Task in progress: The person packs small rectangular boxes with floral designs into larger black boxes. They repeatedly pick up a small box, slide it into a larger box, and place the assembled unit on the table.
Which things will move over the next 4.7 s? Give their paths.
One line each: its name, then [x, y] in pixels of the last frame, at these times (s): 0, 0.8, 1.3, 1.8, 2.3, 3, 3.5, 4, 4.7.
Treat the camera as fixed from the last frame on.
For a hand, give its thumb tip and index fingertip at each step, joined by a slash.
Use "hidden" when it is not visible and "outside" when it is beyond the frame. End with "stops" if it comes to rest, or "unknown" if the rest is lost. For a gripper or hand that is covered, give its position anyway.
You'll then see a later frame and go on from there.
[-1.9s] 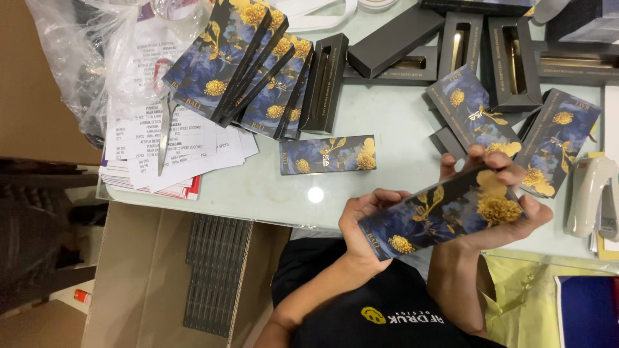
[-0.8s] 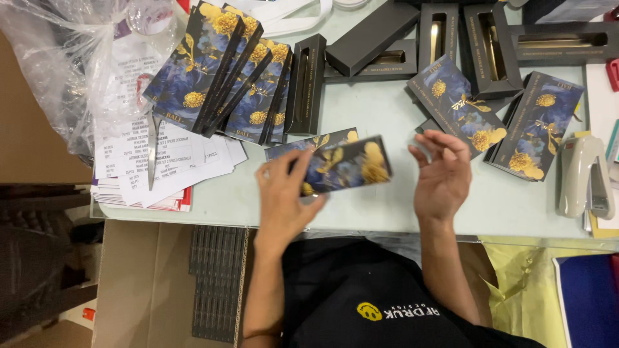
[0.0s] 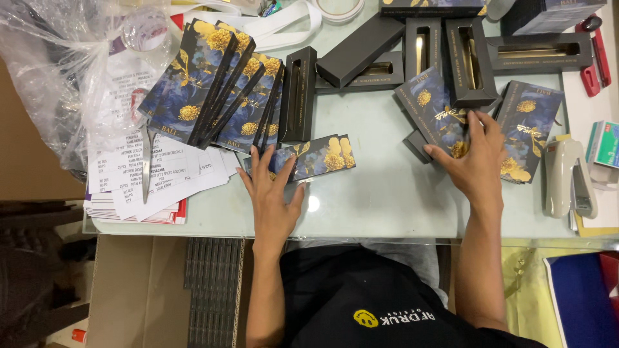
blue floral sleeved box: [304, 160] [301, 162] [285, 167] stops
blue floral box sleeve: [437, 114] [429, 126] [356, 248] [350, 239] [350, 230] [328, 192] [322, 192] [345, 189] [358, 184]
left hand: [300, 184]/[297, 159] [290, 183]/[288, 169] [355, 227]/[366, 217] [351, 237]/[386, 228] [367, 237]/[387, 214] [350, 201]/[339, 159] [320, 164]/[320, 164] [354, 172]/[354, 185] [348, 168]/[344, 179]
right hand: [427, 147]/[469, 113] [434, 173]/[468, 122] [412, 260]/[373, 210] [398, 225]/[381, 183] [381, 218]/[375, 179] [336, 233]/[353, 184] [351, 214]/[349, 221] [381, 207]/[380, 220] [383, 210]/[382, 225]

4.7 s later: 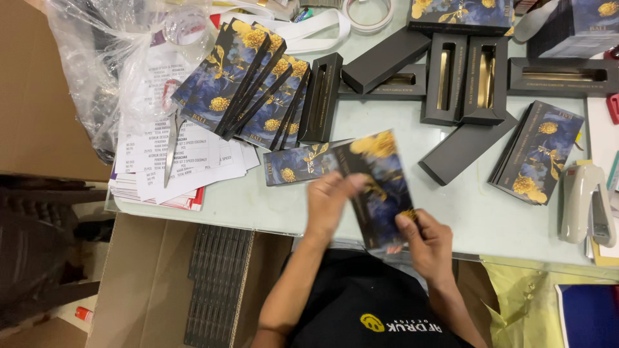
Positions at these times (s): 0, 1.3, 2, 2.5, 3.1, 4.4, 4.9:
blue floral box sleeve: [377, 189] [312, 192] [318, 197] [344, 212] [335, 205] [383, 233] [389, 219]
black window box: [467, 148] [470, 144] [450, 182] [441, 185] [415, 215] [492, 159] [511, 174]
left hand: [368, 173]/[362, 184] [343, 197]/[315, 173] [343, 201]/[328, 185] [367, 227]/[356, 202] [347, 210]/[348, 189] [393, 261]/[394, 223] [404, 243]/[385, 194]
right hand: [397, 219]/[395, 233] [423, 152]/[484, 129] [479, 198]/[431, 160] [477, 181]/[415, 172] [416, 206]/[403, 177] [451, 189]/[442, 150] [484, 191]/[471, 155]

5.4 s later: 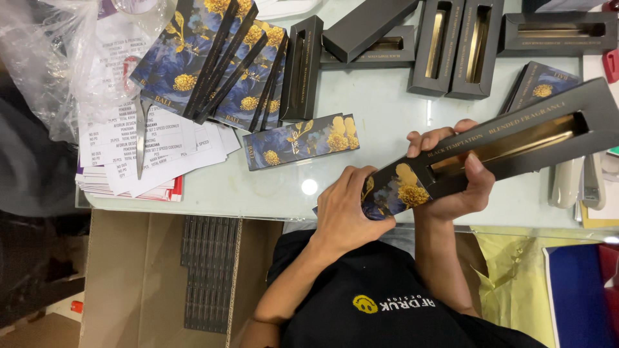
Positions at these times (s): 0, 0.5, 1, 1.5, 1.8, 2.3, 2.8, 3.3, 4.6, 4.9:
blue floral box sleeve: [379, 193] [380, 197] [393, 189] [397, 194] [408, 201] [420, 193] [405, 193] [401, 203] [420, 207] [419, 206]
black window box: [513, 138] [516, 150] [527, 143] [529, 155] [519, 168] [495, 179] hidden hidden hidden hidden
left hand: [399, 213]/[375, 171] [397, 213]/[379, 173] [404, 226]/[389, 160] [348, 183]/[355, 177] [360, 190]/[367, 188] [376, 180]/[380, 176] [376, 173]/[381, 170] [358, 169]/[377, 179] [404, 209]/[406, 188] [405, 202]/[405, 181]
right hand: [474, 161]/[462, 128] [476, 169]/[467, 131] [476, 174]/[469, 130] outside/[589, 73] outside/[613, 137] [553, 169]/[507, 129] [468, 176]/[427, 126] [461, 167]/[407, 153] [490, 138]/[454, 149] [486, 158]/[439, 143]

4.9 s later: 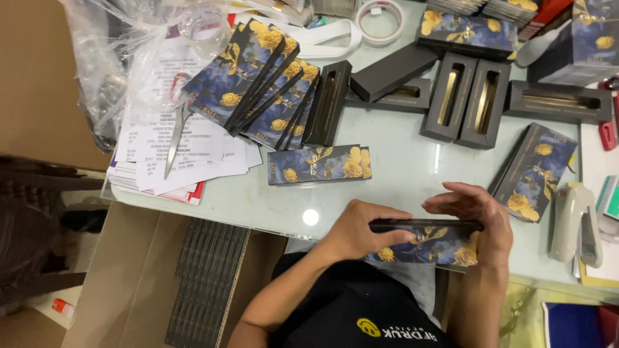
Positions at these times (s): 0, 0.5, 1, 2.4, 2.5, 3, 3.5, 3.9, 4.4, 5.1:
blue floral box sleeve: [424, 243] [312, 145] [320, 146] [311, 151] stops
blue floral box sleeve: [535, 172] [535, 172] [564, 160] [486, 183] [484, 183] [441, 178] [410, 160] [409, 193] [403, 192] [396, 202]
black window box: [449, 97] [449, 97] [449, 97] [449, 97] [449, 97] [449, 97] [449, 97] [449, 97] [443, 110] [441, 145]
left hand: [411, 237]/[412, 219] [310, 164]/[294, 139] [319, 173]/[321, 152] [424, 229]/[435, 170] [421, 229]/[430, 170] [413, 182]/[408, 191] [409, 190]/[401, 172] [405, 202]/[384, 208] [397, 199]/[385, 197] [385, 203]/[384, 187]
right hand: [488, 207]/[446, 188] [471, 171]/[464, 162] [507, 176]/[549, 166] [407, 237]/[436, 191] [408, 235]/[432, 191] [421, 216]/[419, 197] [387, 214]/[389, 190] [498, 161]/[519, 151] [419, 151]/[434, 141] [422, 188]/[461, 159]

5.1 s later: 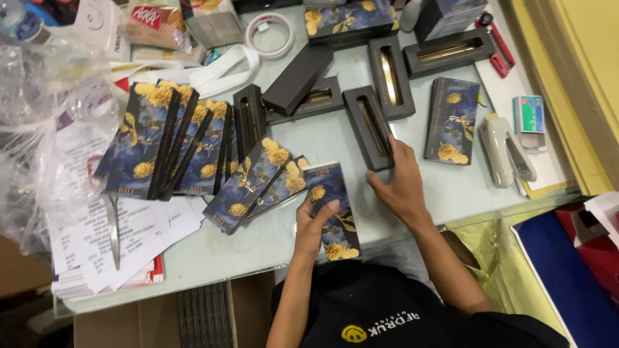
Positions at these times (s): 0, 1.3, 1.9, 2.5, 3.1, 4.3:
blue floral box sleeve: [332, 211] [395, 220] [390, 222] [394, 210] [310, 175] [331, 204]
black window box: [370, 128] [483, 127] [485, 140] [491, 144] [399, 195] [400, 200]
left hand: [340, 202]/[335, 187] [399, 218]/[395, 193] [393, 209]/[394, 187] [394, 231]/[378, 190] [301, 177]/[291, 161] [359, 229]/[358, 174]
right hand: [370, 172]/[392, 134] [473, 144]/[454, 104] [479, 160]/[439, 124] [519, 169]/[459, 125] [383, 243]/[375, 184] [400, 233]/[395, 215]

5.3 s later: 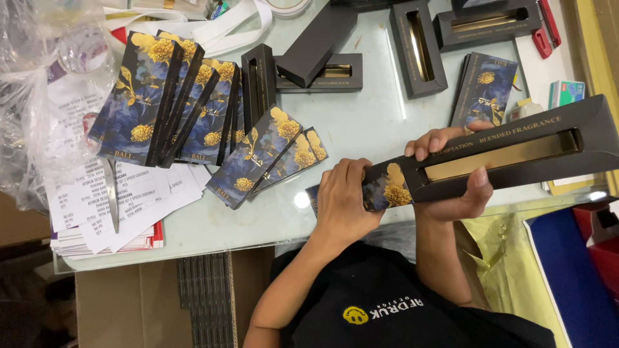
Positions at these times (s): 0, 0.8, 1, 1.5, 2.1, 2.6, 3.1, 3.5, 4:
blue floral box sleeve: [366, 189] [368, 191] [369, 194] [367, 195] [369, 186] [402, 187] [419, 201] [422, 198] [443, 215]
black window box: [508, 153] [511, 167] [511, 174] [509, 174] [481, 142] [465, 160] [487, 143] [479, 157] hidden
left hand: [378, 201]/[371, 164] [377, 209]/[368, 169] [384, 211]/[374, 173] [381, 206]/[367, 171] [374, 207]/[368, 160] [380, 215]/[368, 175] [368, 192]/[384, 189] [372, 191]/[385, 187] [371, 200]/[377, 198]
right hand: [484, 171]/[477, 120] [491, 183]/[485, 128] [489, 190]/[484, 144] [477, 187]/[477, 146] [446, 167]/[440, 122] [476, 156]/[479, 144] [536, 134]/[497, 123] [496, 153]/[462, 156] [510, 210]/[514, 190]

